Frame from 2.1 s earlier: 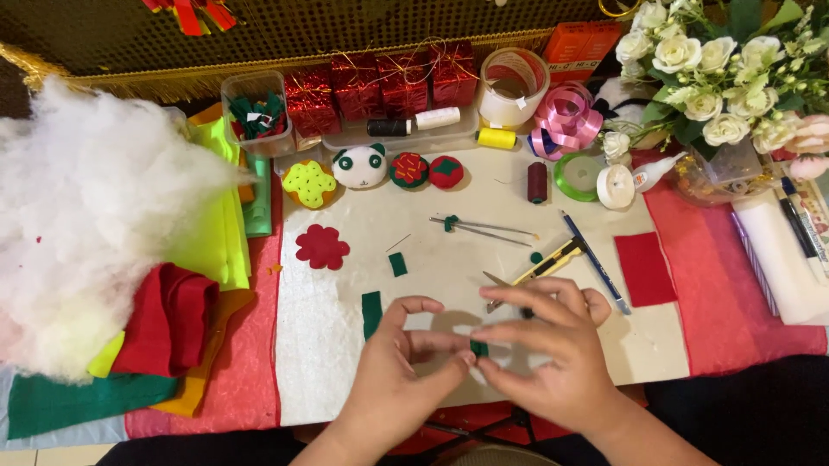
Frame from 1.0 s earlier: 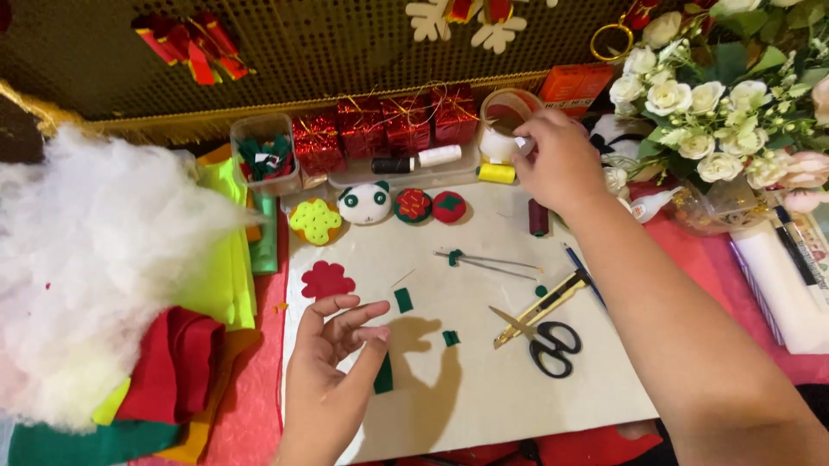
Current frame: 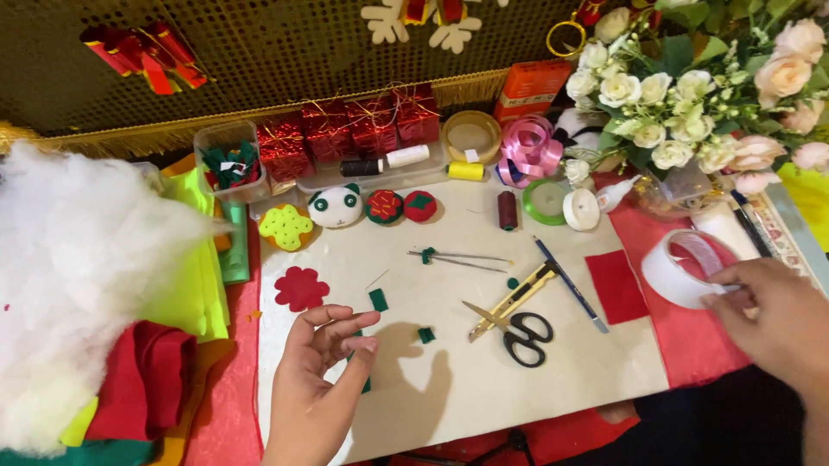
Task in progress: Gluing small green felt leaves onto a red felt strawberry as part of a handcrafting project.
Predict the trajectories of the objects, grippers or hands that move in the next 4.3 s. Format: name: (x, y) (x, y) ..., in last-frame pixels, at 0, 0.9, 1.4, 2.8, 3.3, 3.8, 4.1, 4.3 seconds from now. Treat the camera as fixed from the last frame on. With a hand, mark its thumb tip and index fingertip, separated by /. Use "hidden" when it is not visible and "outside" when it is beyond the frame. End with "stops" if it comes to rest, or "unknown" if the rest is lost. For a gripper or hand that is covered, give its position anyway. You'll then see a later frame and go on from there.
tan tape roll: (470, 137) (464, 135) (468, 206) (349, 296) (309, 300) (307, 314) stops
white double-sided tape piece: (471, 155) (470, 154) (484, 232) (631, 309) (574, 331) (489, 426) (459, 436) (443, 433)
left hand: (368, 342)/(352, 319) (363, 341)/(349, 320) (389, 365)/(376, 292) (337, 331)/(325, 279) (273, 324)/(275, 294) (491, 443)/(476, 427) (458, 432)/(446, 432) (426, 433)/(396, 401)
right hand: (708, 301)/(714, 283) (491, 152)/(481, 159) (516, 244)/(501, 240) (642, 308)/(635, 301) (584, 334)/(579, 345) (502, 428)/(521, 434) outside/(483, 450) (525, 358)/(534, 325)

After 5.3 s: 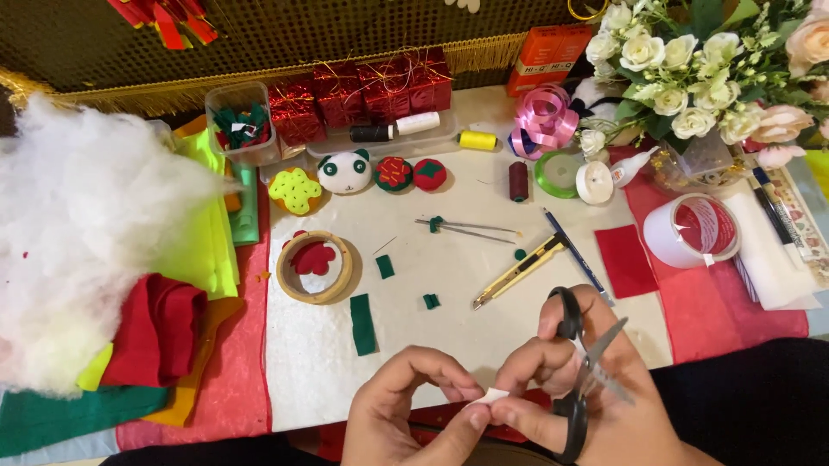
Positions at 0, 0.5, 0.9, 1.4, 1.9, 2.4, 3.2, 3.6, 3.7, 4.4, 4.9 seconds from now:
black-handled scissors: (580, 369) (511, 399) (506, 403) (512, 405) (514, 402) (526, 361) (532, 351) (554, 336) (542, 346) (644, 327) (546, 364)
white double-sided tape piece: (492, 396) (445, 371) (453, 375) (452, 372) (450, 372) (407, 398) (365, 369) (376, 393) (369, 389) (462, 421) (495, 428)
tiny white tape snippet: hidden hidden hidden hidden hidden (463, 345) (471, 329) (475, 320) (471, 336) (443, 313) hidden
left hand: (487, 402)/(468, 388) (440, 380)/(442, 374) (445, 385)/(443, 386) (448, 380)/(443, 385) (446, 379)/(441, 384) (409, 398)/(412, 300) (359, 364)/(444, 334) (373, 392)/(447, 338) (366, 385)/(450, 327) (467, 423)/(449, 321) (502, 440)/(425, 314)
right hand: (497, 410)/(547, 341) (508, 458)/(552, 411) (502, 459)/(545, 408) (502, 458)/(553, 412) (499, 459)/(556, 411) (508, 377)/(568, 363) (536, 305)/(561, 371) (554, 293)/(578, 340) (555, 302)/(625, 361) (545, 348)/(646, 283) (497, 421)/(515, 349)

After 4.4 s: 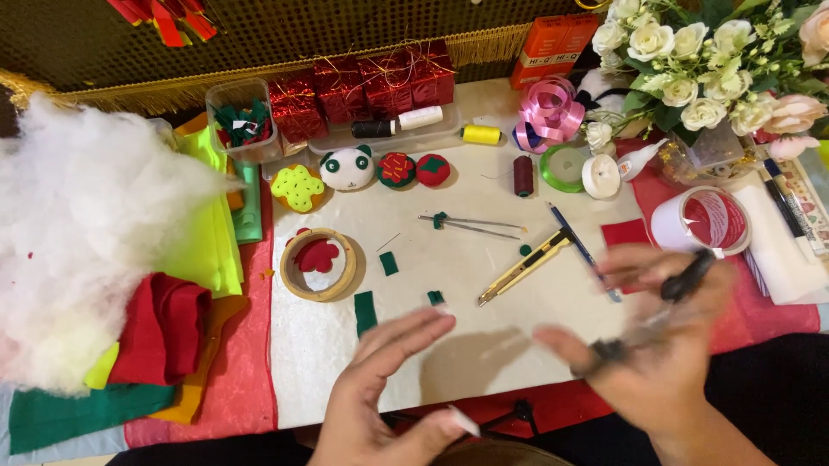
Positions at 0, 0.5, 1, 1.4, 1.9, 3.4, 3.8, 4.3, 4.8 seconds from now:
small green felt piece: (435, 298) (435, 298) (435, 298) (435, 298) (435, 298) (461, 315) (506, 420) outside outside
black-handled scissors: (650, 324) (551, 362) (813, 232) (759, 225) (566, 287) (531, 270) stops
white double-sided tape piece: (464, 421) (497, 427) (613, 342) (678, 294) (740, 248) stops
tiny white tape snippet: (444, 311) hidden hidden hidden (446, 316) (508, 273) (554, 328) outside outside
left hand: (469, 422)/(450, 318) (505, 439)/(426, 311) (453, 372)/(401, 295) (445, 364)/(405, 292) (430, 391)/(433, 325) (466, 328)/(458, 307) (512, 430)/(507, 411) outside outside
right hand: (549, 345)/(652, 279) (500, 419)/(518, 346) (768, 247)/(818, 202) (745, 242)/(772, 204) (558, 325)/(568, 261) (497, 330)/(514, 288) (525, 406)/(569, 342) outside outside

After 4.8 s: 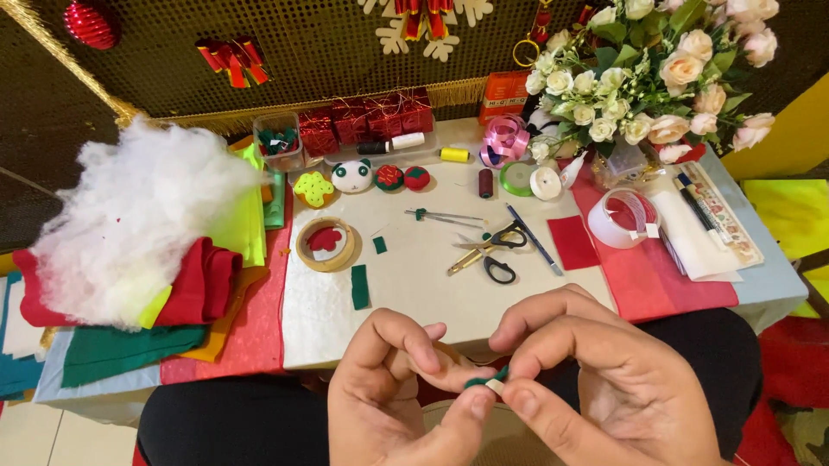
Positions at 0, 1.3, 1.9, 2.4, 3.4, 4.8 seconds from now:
small green felt piece: (486, 381) (488, 386) (495, 388) (493, 383) (499, 377) (468, 356)
tiny white tape snippet: (496, 386) (500, 377) (502, 386) (506, 381) hidden (472, 348)
left hand: (486, 388)/(435, 366) (492, 392)/(436, 368) (487, 397)/(427, 365) (492, 390)/(413, 374) (502, 392)/(427, 361) (459, 361)/(411, 343)
right hand: (512, 386)/(514, 387) (515, 378)/(524, 384) (528, 395)/(511, 374) (515, 390)/(501, 359) (514, 366)/(523, 375) (502, 287)/(510, 253)

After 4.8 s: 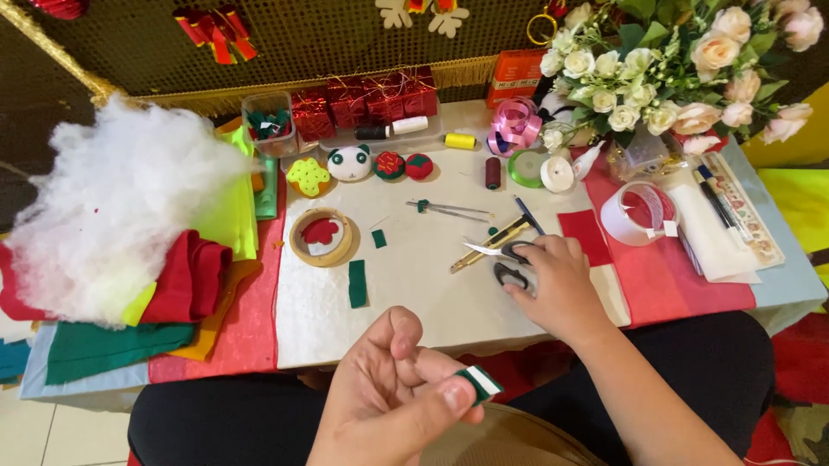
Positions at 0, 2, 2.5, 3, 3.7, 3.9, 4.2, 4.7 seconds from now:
small green felt piece: (478, 384) outside outside (517, 463) (503, 409) (498, 401) (487, 392) (506, 428)
black-handled scissors: (506, 258) outside outside outside (509, 263) (509, 248) (515, 257) (516, 270)
tiny white tape snippet: (484, 381) (529, 465) outside (529, 458) (419, 249) stops
left hand: (467, 386)/(413, 363) outside/(433, 417) outside/(427, 423) outside/(430, 415) (500, 416)/(428, 382) (493, 402)/(434, 372) (484, 394)/(438, 358) (505, 431)/(460, 383)
right hand: (508, 285)/(518, 248) outside/(554, 452) unknown

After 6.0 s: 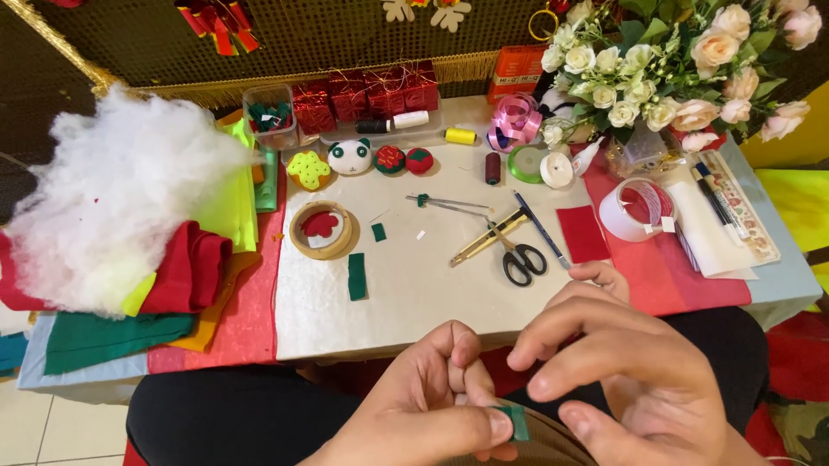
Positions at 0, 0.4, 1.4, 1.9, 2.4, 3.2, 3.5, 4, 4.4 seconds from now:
small green felt piece: (513, 422) (515, 424) (507, 377) (511, 399) (529, 404) (533, 418) (528, 417) (519, 414) (510, 408)
left hand: (509, 424)/(468, 376) (511, 426)/(465, 378) (505, 382)/(429, 371) (501, 390)/(436, 392) (519, 400)/(438, 393) (545, 418)/(447, 393) (546, 423)/(450, 384) (544, 423)/(443, 376) (539, 433)/(514, 394)
right hand: (565, 412)/(534, 395) (546, 427)/(519, 407) (517, 402)/(517, 376) (522, 411)/(540, 389) (532, 410)/(546, 391) (554, 429)/(542, 414) (555, 430)/(531, 415) (564, 444)/(520, 406) (551, 446)/(523, 405)

